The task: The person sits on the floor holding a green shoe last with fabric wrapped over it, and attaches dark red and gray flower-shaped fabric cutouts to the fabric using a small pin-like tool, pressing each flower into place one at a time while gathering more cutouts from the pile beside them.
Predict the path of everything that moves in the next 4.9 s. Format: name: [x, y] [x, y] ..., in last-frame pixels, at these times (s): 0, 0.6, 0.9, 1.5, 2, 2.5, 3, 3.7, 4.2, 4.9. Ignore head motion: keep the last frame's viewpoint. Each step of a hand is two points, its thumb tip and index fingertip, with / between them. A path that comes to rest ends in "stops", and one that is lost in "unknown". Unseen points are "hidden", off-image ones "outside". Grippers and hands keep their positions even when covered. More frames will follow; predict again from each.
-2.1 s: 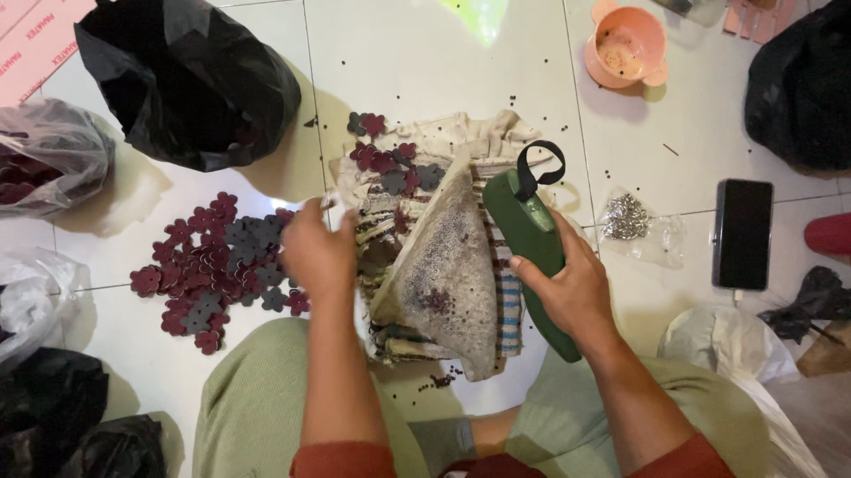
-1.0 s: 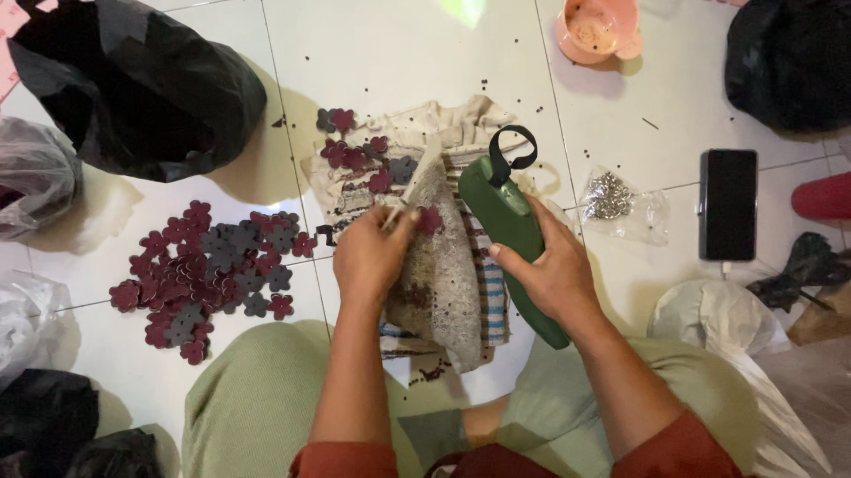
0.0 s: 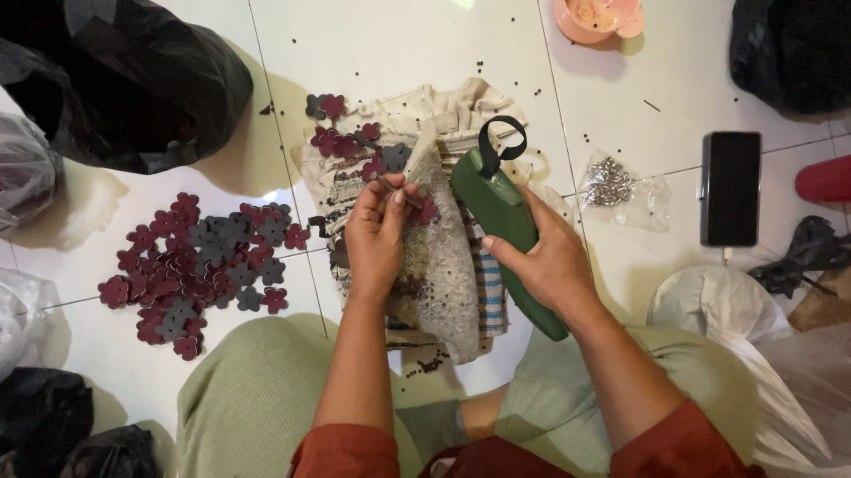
green shoe last with black strap: [504, 232] [502, 235] [503, 235] [477, 223] [713, 263] [629, 183] [510, 236] [527, 236] [530, 221] [522, 224]
small metal punch tool: [400, 194] [414, 193] [411, 192] hidden hidden hidden hidden [412, 200] [313, 202] [379, 183]
left hand: [399, 195]/[401, 180] [419, 206]/[421, 193] [419, 204]/[422, 192] [428, 217]/[430, 195] [433, 211]/[433, 187] [434, 215]/[437, 187] [429, 202]/[429, 182] [418, 207]/[408, 192] [321, 205]/[304, 200] [382, 193]/[378, 179]
right hand: [490, 245]/[524, 184] [488, 246]/[523, 186] [489, 248]/[522, 187] [468, 281]/[499, 183] [590, 260]/[611, 183] [536, 295]/[565, 187] [494, 259]/[531, 189] [517, 244]/[532, 215] [518, 225]/[536, 195] [508, 226]/[528, 196]

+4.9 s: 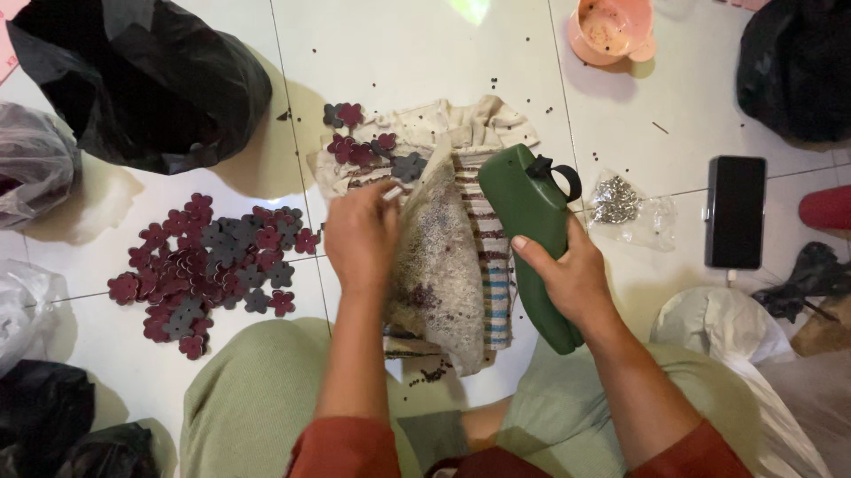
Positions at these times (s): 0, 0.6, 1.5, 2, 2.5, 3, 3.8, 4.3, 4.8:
green shoe last with black strap: [532, 239] [526, 242] [526, 240] [525, 242] [527, 240] [473, 237] [498, 234] [483, 240] [496, 249]
small metal punch tool: [392, 193] [395, 192] [405, 205] [407, 205] [441, 209] hidden hidden hidden [443, 199]
left hand: [395, 203]/[391, 189] [397, 197]/[402, 181] [409, 207]/[413, 195] [415, 209]/[419, 195] [436, 216]/[441, 198] [444, 228]/[445, 205] [445, 227]/[452, 198] [450, 228]/[453, 205] [440, 211]/[440, 190]
right hand: [519, 241]/[539, 212] [514, 245]/[536, 211] [512, 244]/[538, 206] [511, 246]/[538, 210] [512, 253]/[540, 204] [475, 275]/[500, 196] [506, 275]/[531, 203] [481, 269]/[510, 211] [492, 288]/[523, 223]

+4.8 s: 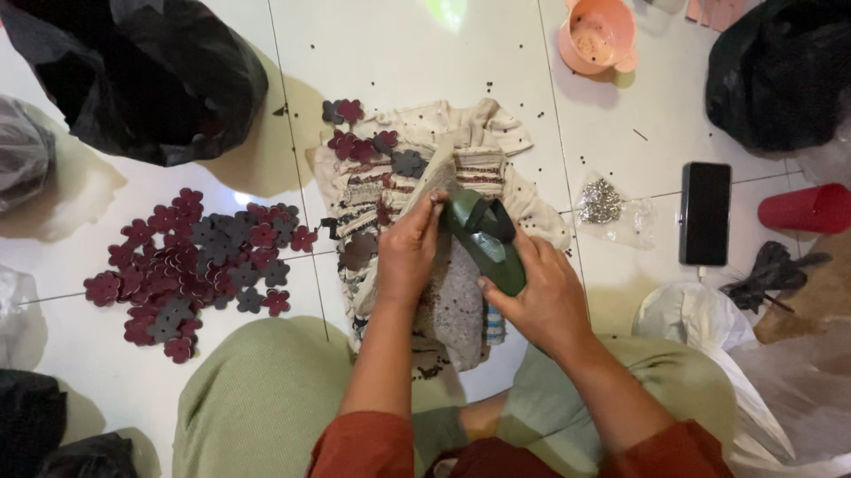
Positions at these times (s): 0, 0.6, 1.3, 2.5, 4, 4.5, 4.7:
green shoe last with black strap: [489, 248] [504, 246] [516, 234] [509, 236] [508, 239] [621, 218] [509, 230]
small metal punch tool: [437, 199] [425, 212] [426, 209] [423, 211] [406, 206] hidden hidden
dark red flower cutout: [386, 141] [386, 141] [386, 141] [425, 220] [433, 216] stops
left hand: [435, 211]/[434, 190] [427, 220]/[421, 200] [420, 222]/[417, 206] [415, 222]/[416, 207] [413, 215]/[419, 208] [434, 220]/[434, 206] [431, 228]/[438, 206]
right hand: [485, 286]/[515, 224] [497, 259]/[531, 216] [503, 238]/[529, 200] [496, 241]/[521, 203] [495, 247]/[516, 208] [587, 299]/[617, 220] [506, 294]/[550, 209]

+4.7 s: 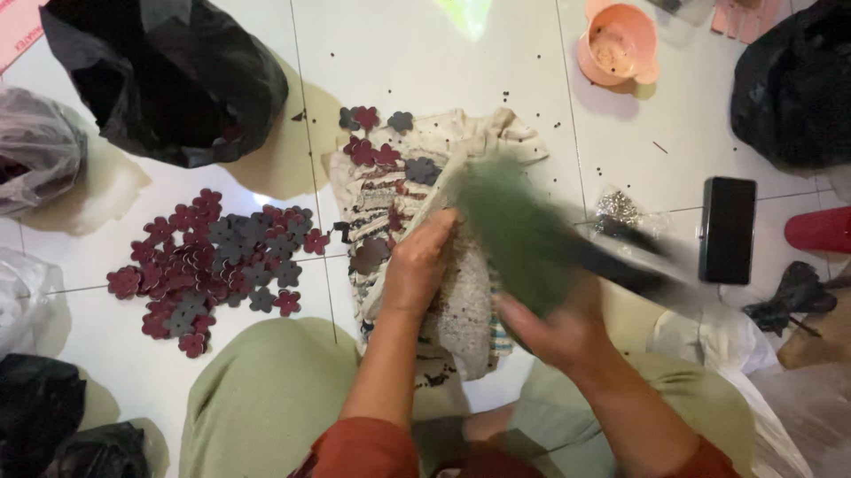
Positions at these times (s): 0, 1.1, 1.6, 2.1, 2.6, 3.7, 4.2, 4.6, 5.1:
green shoe last with black strap: [521, 242] [499, 254] [485, 241] [514, 265] [509, 275] [531, 243] [525, 245] [521, 245] [516, 248]
small metal punch tool: hidden hidden hidden hidden hidden [399, 177] [383, 167] [429, 223] [387, 213]
dark red flower cutout: [386, 154] [386, 154] [386, 154] [386, 154] [386, 154] [386, 154] [385, 157] [408, 191] [436, 232]
left hand: [444, 236]/[451, 214] [464, 237]/[469, 220] [463, 235]/[463, 226] [458, 220]/[454, 200] [400, 208]/[403, 200] [400, 187]/[394, 167] [393, 171]/[384, 160] [440, 226]/[430, 222] [397, 217]/[400, 211]
right hand: [516, 306]/[563, 222] [491, 277]/[517, 206] [495, 287]/[519, 212] [503, 284]/[540, 219] [495, 287]/[525, 228] [522, 245]/[538, 216] [515, 245]/[532, 217] stops

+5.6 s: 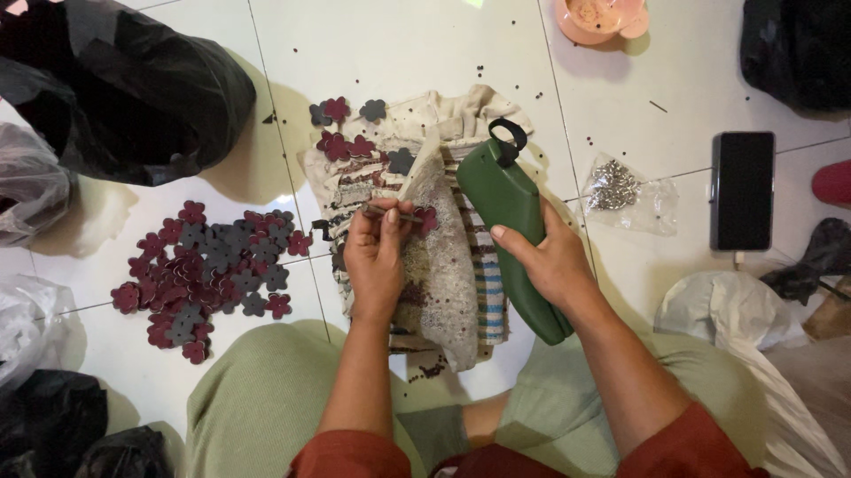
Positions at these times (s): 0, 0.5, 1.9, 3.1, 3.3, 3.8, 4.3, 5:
green shoe last with black strap: [509, 230] [509, 233] [594, 201] [505, 254] [493, 249] [514, 244] [520, 231] [519, 228]
small metal punch tool: [392, 214] [397, 214] hidden hidden [436, 198] [430, 209] [283, 200] [396, 185]
dark red flower cutout: [424, 219] [424, 219] hidden hidden hidden [440, 210] hidden hidden
left hand: [392, 214]/[395, 206] [406, 216]/[407, 207] [446, 222]/[449, 197] [444, 211]/[437, 190] [438, 209]/[431, 188] [431, 217]/[423, 197] [303, 204]/[281, 195] [407, 198]/[393, 187]
right hand: [499, 230]/[522, 194] [498, 235]/[522, 195] [552, 256]/[587, 196] [491, 272]/[524, 201] [490, 282]/[513, 212] [505, 256]/[532, 203] [508, 236]/[534, 189] [506, 232]/[532, 187]

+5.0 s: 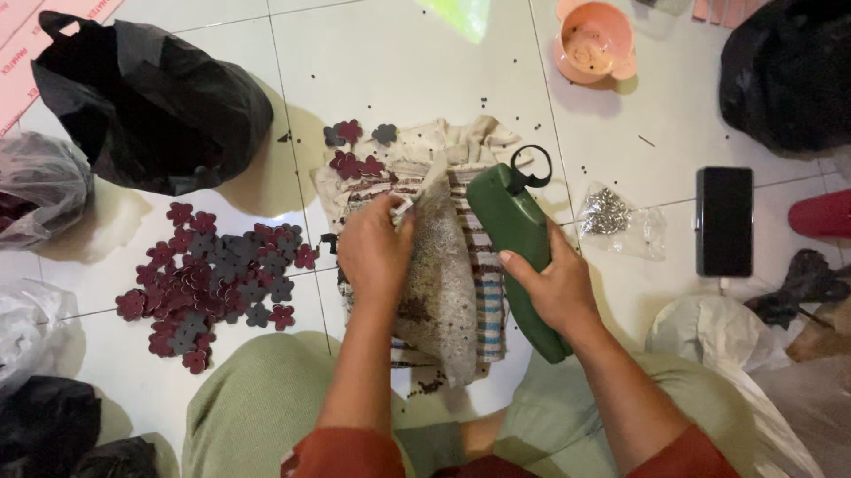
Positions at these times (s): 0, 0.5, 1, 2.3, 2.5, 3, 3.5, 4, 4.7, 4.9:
green shoe last with black strap: [517, 251] [513, 251] [512, 254] [546, 247] [725, 340] [575, 247] [513, 246] [500, 256] [500, 271] [513, 265]
small metal punch tool: [402, 207] [389, 207] [403, 216] hidden hidden hidden hidden [450, 216] [431, 229] [425, 232]
gray and dark red two-sided flower cutout: [404, 181] [404, 181] [404, 181] [404, 181] [404, 181] [404, 181] [404, 181] [404, 181] [404, 181] [437, 232]
left hand: [411, 219]/[398, 208] [410, 220]/[411, 207] [409, 224]/[410, 210] [440, 241]/[442, 219] [446, 239]/[448, 220] [449, 239]/[454, 215] [455, 239]/[457, 216] [449, 232]/[444, 214] [404, 222]/[398, 207] [436, 236]/[421, 217]
right hand: [505, 255]/[531, 213] [503, 254]/[524, 214] [501, 258]/[527, 212] [540, 293]/[561, 239] [546, 352]/[578, 255] [539, 319]/[579, 235] [519, 293]/[547, 232] [492, 281]/[527, 215] [486, 290]/[522, 230] [503, 274]/[533, 221]

